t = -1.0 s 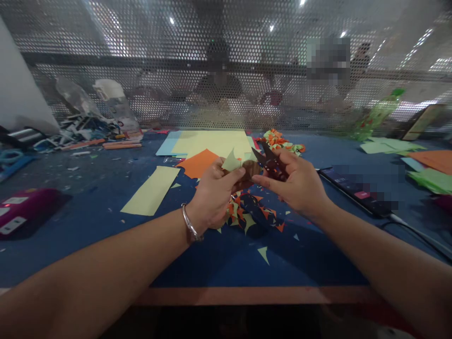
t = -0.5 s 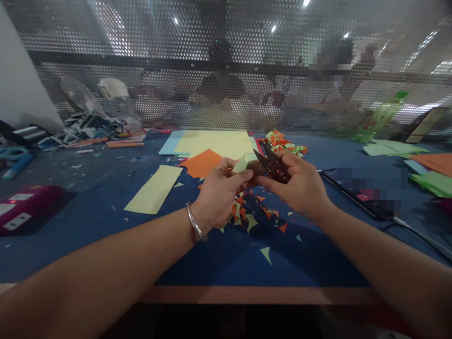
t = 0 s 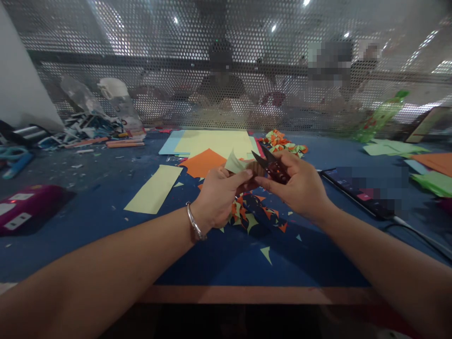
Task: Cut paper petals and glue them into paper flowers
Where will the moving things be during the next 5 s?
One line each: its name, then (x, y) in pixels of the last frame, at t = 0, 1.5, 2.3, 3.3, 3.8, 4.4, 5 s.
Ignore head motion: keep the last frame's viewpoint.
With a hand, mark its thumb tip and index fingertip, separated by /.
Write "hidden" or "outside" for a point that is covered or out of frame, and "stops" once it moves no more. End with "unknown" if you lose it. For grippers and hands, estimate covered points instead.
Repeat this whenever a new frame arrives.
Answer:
pale green paper with round brown template: (240, 168) (234, 160) (237, 164) (243, 162) (251, 160) (243, 153) (253, 158)
small dark red snips: (273, 165) (260, 172) (261, 172) (270, 167) (276, 164) (260, 169) (263, 170)
left hand: (259, 171)/(260, 172) (249, 162)/(249, 166) (258, 165)/(257, 167) (262, 169)/(257, 167) (260, 168)/(252, 172) (248, 159)/(242, 162) (257, 167)/(250, 169)
right hand: (255, 178)/(262, 166) (260, 166)/(259, 183) (261, 166)/(265, 187) (267, 160)/(269, 178) (262, 169)/(266, 177) (260, 168)/(264, 183) (261, 170)/(269, 188)

